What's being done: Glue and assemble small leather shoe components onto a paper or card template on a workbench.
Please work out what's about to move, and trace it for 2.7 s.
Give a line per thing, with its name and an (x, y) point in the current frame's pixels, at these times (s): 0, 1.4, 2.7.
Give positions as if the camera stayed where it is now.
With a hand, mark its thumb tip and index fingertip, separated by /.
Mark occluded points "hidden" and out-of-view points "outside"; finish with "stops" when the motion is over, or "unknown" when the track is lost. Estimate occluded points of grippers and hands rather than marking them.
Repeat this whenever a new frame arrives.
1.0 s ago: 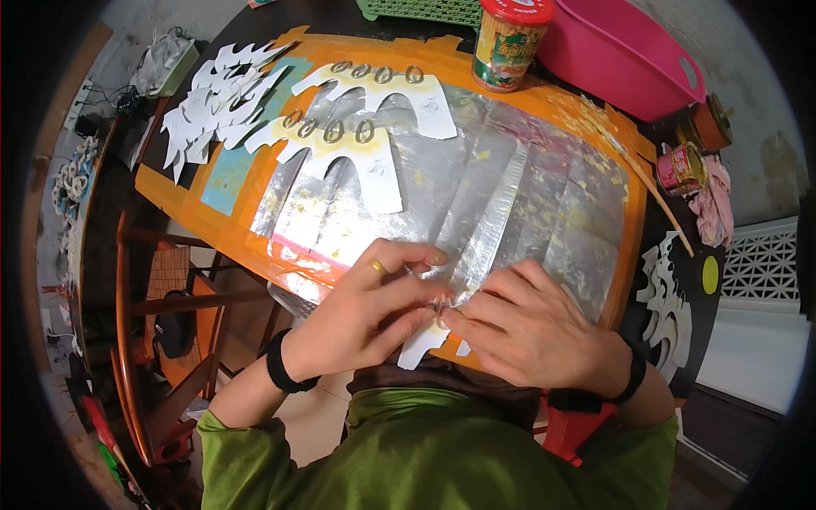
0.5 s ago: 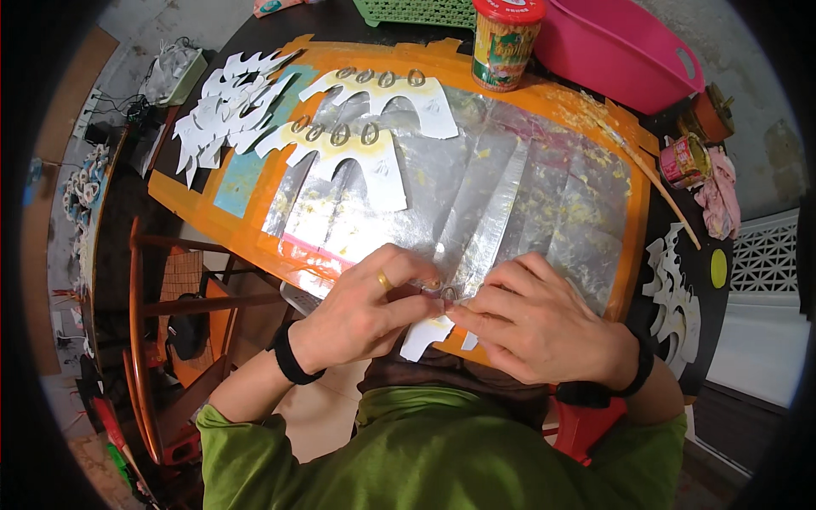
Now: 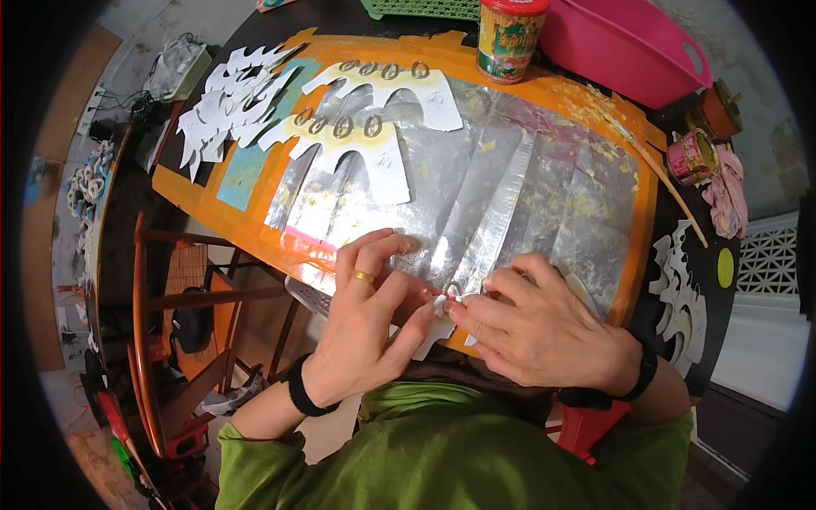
oval metal ring: (453, 292) (451, 296) (451, 314)
left hand: (426, 313)/(419, 299) (440, 321)/(451, 310) (444, 366)/(427, 348)
right hand: (482, 346)/(472, 319) (489, 340)/(480, 320) (484, 352)/(489, 345)

